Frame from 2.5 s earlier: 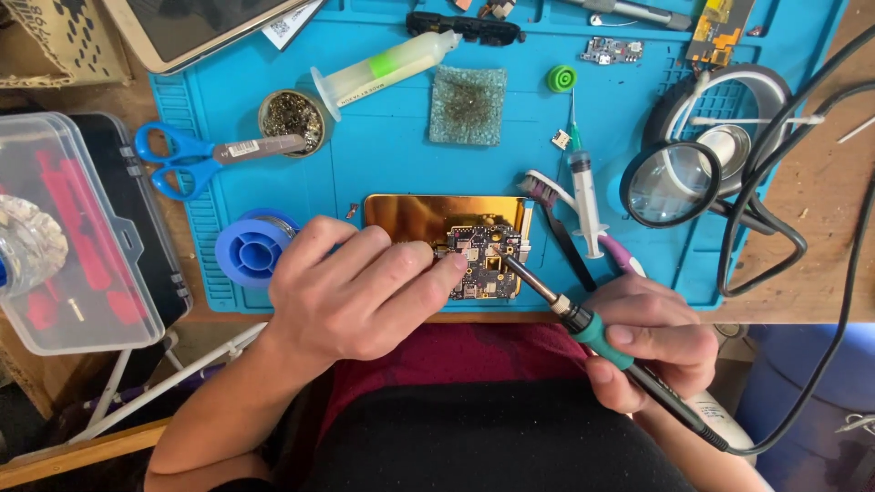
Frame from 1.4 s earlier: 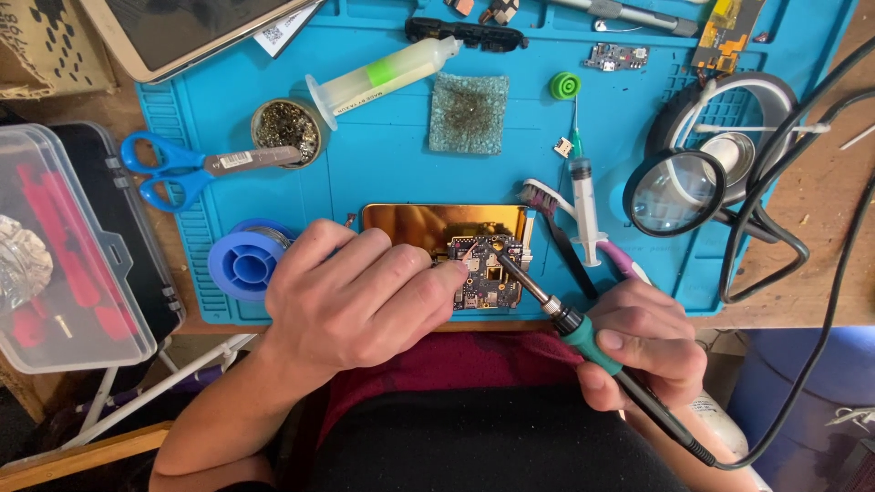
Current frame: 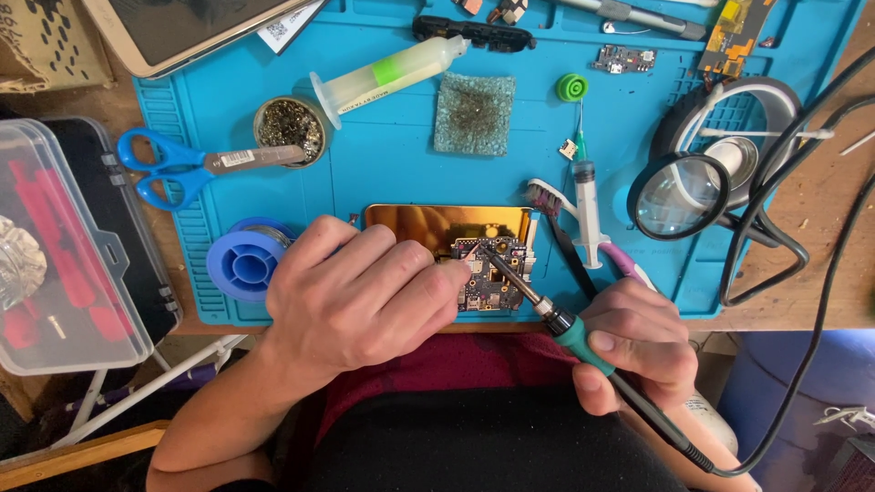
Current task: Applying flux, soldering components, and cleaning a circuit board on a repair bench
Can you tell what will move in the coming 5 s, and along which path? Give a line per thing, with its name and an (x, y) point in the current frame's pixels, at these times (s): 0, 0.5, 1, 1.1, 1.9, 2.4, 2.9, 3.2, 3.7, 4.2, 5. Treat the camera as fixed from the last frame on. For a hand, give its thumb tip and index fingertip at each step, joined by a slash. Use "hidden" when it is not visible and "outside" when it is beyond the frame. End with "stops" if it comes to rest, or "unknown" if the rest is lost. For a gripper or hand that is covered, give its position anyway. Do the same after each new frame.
soldering iron with green grip: (585, 348) (585, 349) (582, 348) (582, 348) (582, 347) (582, 347) (581, 347) (580, 347) (579, 349) (639, 364) (657, 392)
pink desoldering wick spool: hidden hidden hidden hidden hidden hidden hidden hidden hidden (363, 323) (350, 282)
left hand: (449, 253)/(451, 270) (448, 252)/(449, 271) (449, 254)/(450, 269) (450, 255)/(451, 269) (458, 261)/(453, 269) (461, 260)/(456, 270) (464, 258)/(456, 266) (461, 257)/(453, 266) (459, 259)/(453, 268) (429, 287)/(424, 304) (375, 281)/(392, 303)
right hand: (587, 372)/(605, 341) (586, 373)/(611, 344) (581, 370)/(597, 338) (582, 370)/(597, 339) (583, 370)/(605, 341) (582, 368)/(599, 339) (582, 368)/(603, 341) (580, 367)/(604, 341) (579, 369)/(597, 342) (644, 392)/(677, 370) (676, 449)/(689, 415)

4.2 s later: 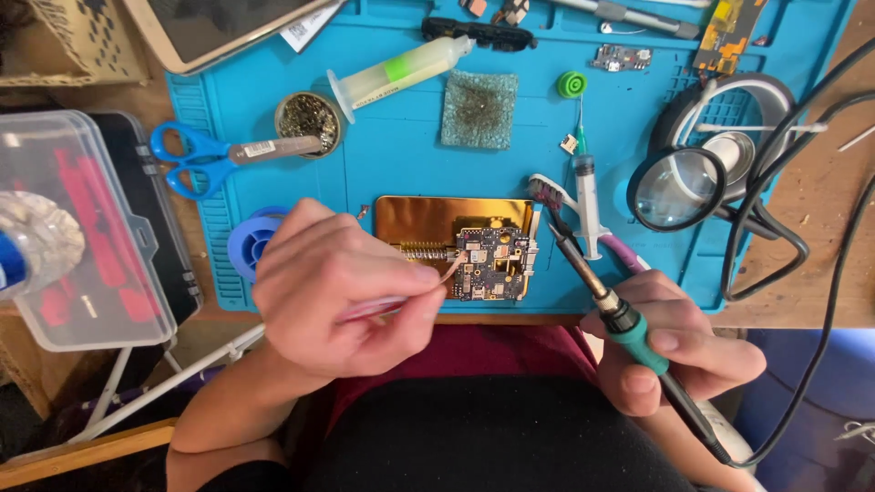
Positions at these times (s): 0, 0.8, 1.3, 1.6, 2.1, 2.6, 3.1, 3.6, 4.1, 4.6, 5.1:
soldering iron with green grip: (637, 344) (653, 367) (667, 359) (651, 347) (654, 349) (682, 368) (677, 318) (692, 360) (649, 331) (630, 320) (623, 316)
pink desoldering wick spool: (372, 307) (360, 265) hidden hidden hidden (376, 188) stops
blue solder wire spool: (254, 246) (254, 246) (254, 246) (254, 246) (254, 246) (254, 246) (267, 268) (393, 315) (413, 281) (406, 274) (414, 276)
left hand: (434, 262)/(429, 279) (384, 247)/(399, 268) (451, 243)/(436, 252) (436, 213)/(420, 232) (430, 207)/(412, 206) (217, 307)/(231, 278) (286, 260)/(279, 224) (454, 294)/(435, 275) (468, 263)/(455, 242) (461, 257)/(444, 231) (470, 259)/(454, 234)
right hand: (642, 370)/(675, 350) (672, 422)/(684, 390) (647, 373)/(694, 372) (670, 401)/(667, 364) (669, 394)/(694, 355) (653, 380)/(727, 376) (683, 328)/(642, 302) (749, 424)/(731, 367) (681, 371)/(686, 338) (657, 353)/(666, 324) (652, 353)/(653, 317)

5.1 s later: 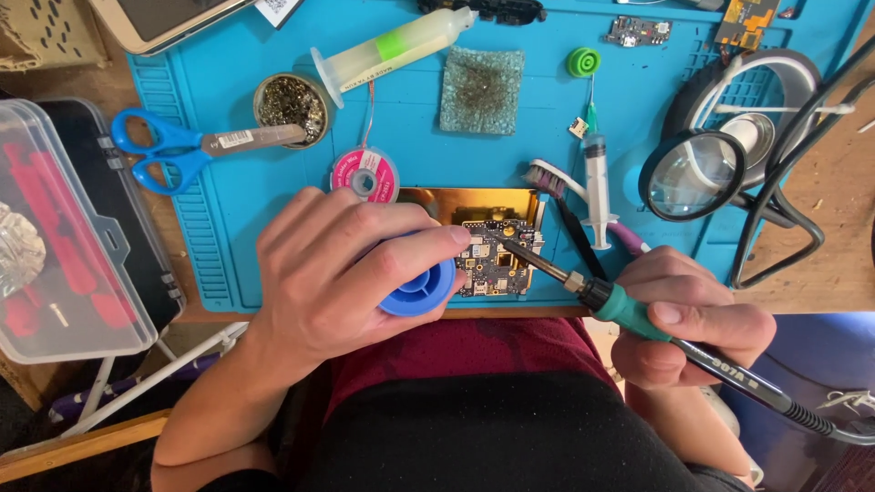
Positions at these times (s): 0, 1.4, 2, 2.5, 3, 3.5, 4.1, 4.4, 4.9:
soldering iron with green grip: (636, 316) (635, 316) (631, 315) (621, 314) stops
blue solder wire spool: (414, 280) (413, 284) (335, 276) (340, 275) (343, 274) (346, 275) (353, 273) stops
left hand: (473, 258)/(457, 233) (469, 260)/(452, 234) (412, 273)/(363, 224) (417, 272)/(373, 223) (423, 267)/(378, 226) (426, 268)/(381, 229) (431, 265)/(391, 230) stops
right hand: (667, 355)/(668, 316) (654, 341)/(661, 312) (652, 345)/(665, 318) (640, 343)/(655, 318) (639, 344)/(654, 319) (636, 351)/(641, 322) (640, 349)/(647, 320) (639, 352)/(644, 320) (640, 355)/(649, 327)

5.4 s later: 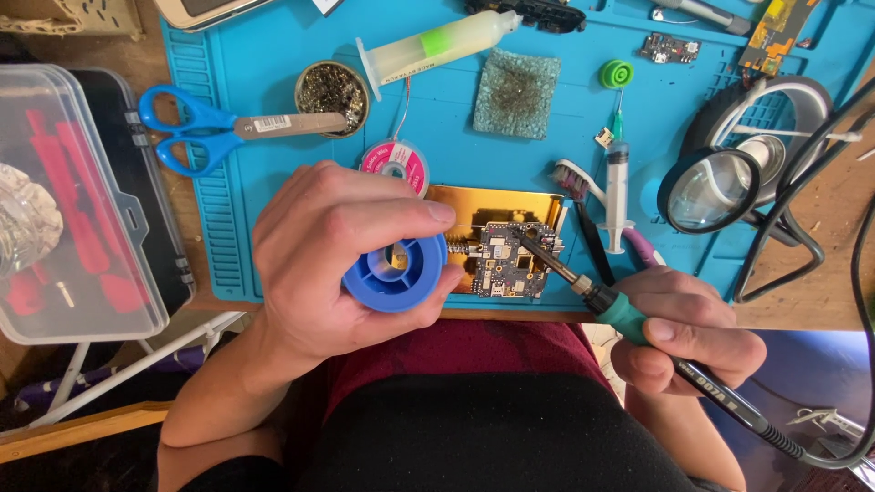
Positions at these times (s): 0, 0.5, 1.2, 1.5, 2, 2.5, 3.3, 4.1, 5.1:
soldering iron with green grip: (632, 321) (644, 327) (676, 330) (689, 316) (729, 360) (753, 379) (776, 359) (778, 368) (780, 366)
blue solder wire spool: (394, 262) (394, 264) (373, 316) (279, 325) (331, 235) stops
large flux syringe with green label: (435, 48) (435, 48) (435, 48) (435, 48) (435, 48) (446, 56) (465, 236) (463, 233) (421, 176)
left hand: (469, 264)/(436, 219) (466, 265)/(436, 220) (418, 302)/(410, 283) (327, 308)/(290, 292) (369, 245)/(365, 207) (439, 80)/(439, 53) (513, 275)/(489, 222) (530, 259)/(493, 215) (471, 202)/(430, 168)
right hand: (657, 358)/(665, 331) (671, 357)/(681, 332) (694, 350)/(608, 307) (684, 346)/(611, 306) (723, 423)/(732, 389) (748, 434)/(748, 409) (778, 426)/(789, 392) stops

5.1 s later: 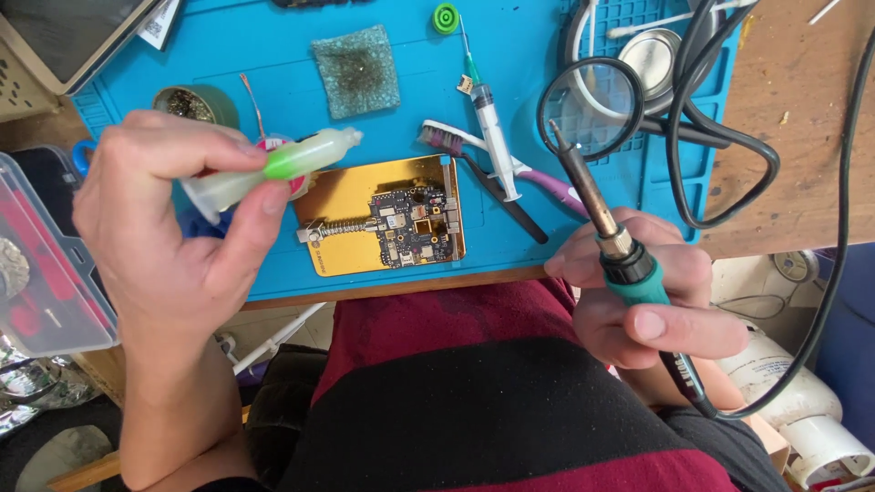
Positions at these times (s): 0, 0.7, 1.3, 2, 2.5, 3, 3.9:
soldering iron with green grip: (638, 284) (629, 286) (620, 285) (595, 311) (569, 279) (555, 273) (548, 272)
blue solder wire spool: (205, 223) hidden hidden (178, 272) (292, 242) (281, 236) (291, 237)
large flux syringe with green label: (273, 167) (248, 76) (269, 91) (272, 80) stops
left hand: (277, 178)/(241, 157) (212, 97)/(190, 142) (246, 126)/(208, 184) (219, 250)/(173, 210) (354, 248)/(281, 209) (328, 256)/(275, 215) (337, 265)/(283, 220)
right hand: (649, 355)/(645, 316) (645, 367)/(631, 312) (639, 357)/(623, 304) (590, 364)/(618, 322) (595, 317)/(608, 276) (588, 310)/(597, 272) (586, 308)/(593, 269)

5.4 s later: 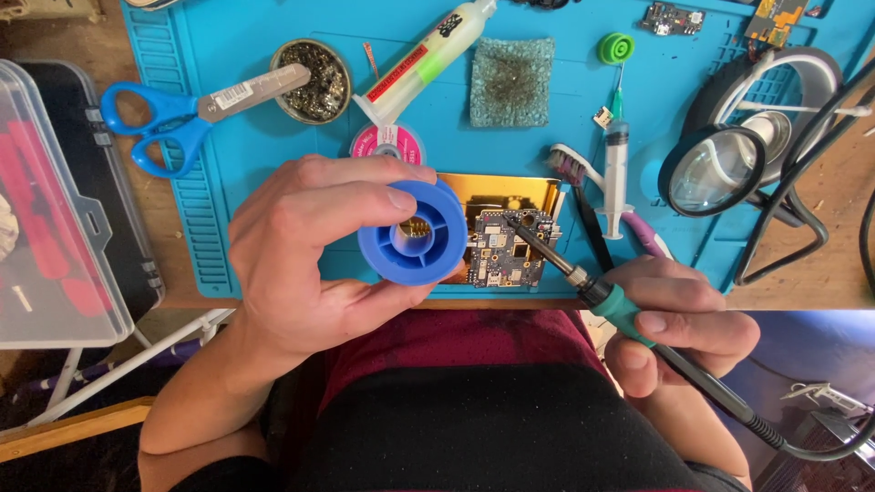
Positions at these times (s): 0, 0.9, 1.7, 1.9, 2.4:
soldering iron with green grip: (626, 316) (627, 318) (626, 321) (626, 322) (655, 327)
blue solder wire spool: (413, 232) (421, 236) (421, 237) (424, 239) (450, 254)
left hand: (461, 264)/(394, 206) (463, 266)/(412, 210) (461, 263)/(415, 213) (461, 267)/(418, 215) (487, 281)/(451, 233)
right hand: (634, 341)/(665, 325) (646, 351)/(675, 332) (641, 349)/(669, 332) (642, 349)/(670, 332) (676, 361)/(703, 337)

